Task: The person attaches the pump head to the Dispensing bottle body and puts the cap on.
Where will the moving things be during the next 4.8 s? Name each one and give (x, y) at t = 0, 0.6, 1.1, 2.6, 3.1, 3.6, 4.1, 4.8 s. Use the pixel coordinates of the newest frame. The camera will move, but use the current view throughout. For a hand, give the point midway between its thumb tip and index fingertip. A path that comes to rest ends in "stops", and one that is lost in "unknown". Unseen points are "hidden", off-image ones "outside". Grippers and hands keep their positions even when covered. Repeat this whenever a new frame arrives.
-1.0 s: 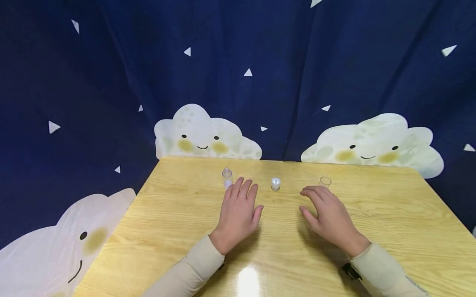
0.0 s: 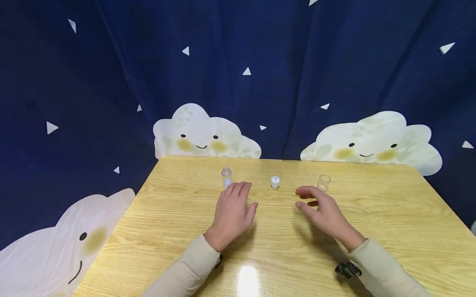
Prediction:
left hand: (255, 193) (247, 185) (233, 176) stops

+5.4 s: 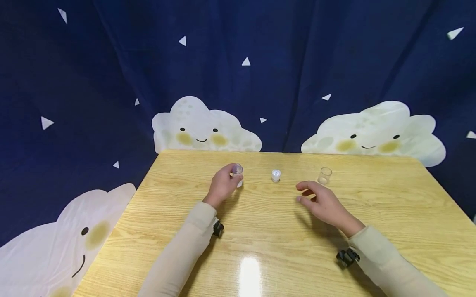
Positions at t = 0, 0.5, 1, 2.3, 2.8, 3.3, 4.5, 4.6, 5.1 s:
clear plastic bottle body: (238, 174) (239, 173) (242, 173) (254, 180) (256, 180) stops
left hand: (243, 170) (244, 171) (248, 171) (257, 181) (259, 182) stops
right hand: (299, 192) (299, 192) (300, 193) (300, 193) (300, 192) (299, 190) (291, 180) (290, 179) (285, 174)

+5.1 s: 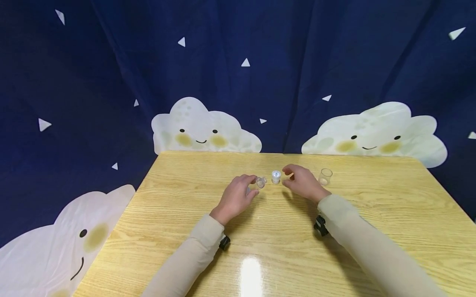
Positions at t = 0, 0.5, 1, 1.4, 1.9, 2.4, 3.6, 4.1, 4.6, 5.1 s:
white pump head: (276, 177) (276, 177) (276, 177) (276, 176) (277, 176) (278, 177) (288, 189) (294, 188) stops
right hand: (285, 176) (283, 173) (279, 172) (277, 174) (277, 176) (279, 177) (288, 189) (295, 189) stops

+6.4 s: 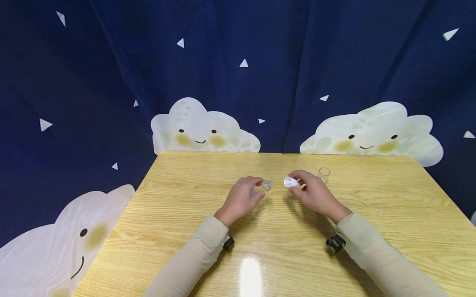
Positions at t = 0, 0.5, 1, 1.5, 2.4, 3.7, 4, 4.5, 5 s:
white pump head: (291, 182) (291, 181) (290, 181) (287, 182) (283, 186) stops
right hand: (291, 182) (290, 181) (290, 179) (289, 182) (284, 185) stops

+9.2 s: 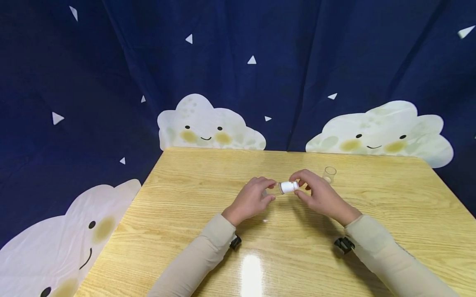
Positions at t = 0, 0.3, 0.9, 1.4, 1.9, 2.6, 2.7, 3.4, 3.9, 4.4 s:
white pump head: (289, 186) (288, 187) (288, 187) (289, 187) (288, 187) (289, 186) (289, 186) (286, 184) (282, 178) (278, 174)
right hand: (294, 186) (292, 187) (294, 186) (293, 187) (290, 188) (292, 186) (292, 187) (299, 181) (302, 182) (305, 184)

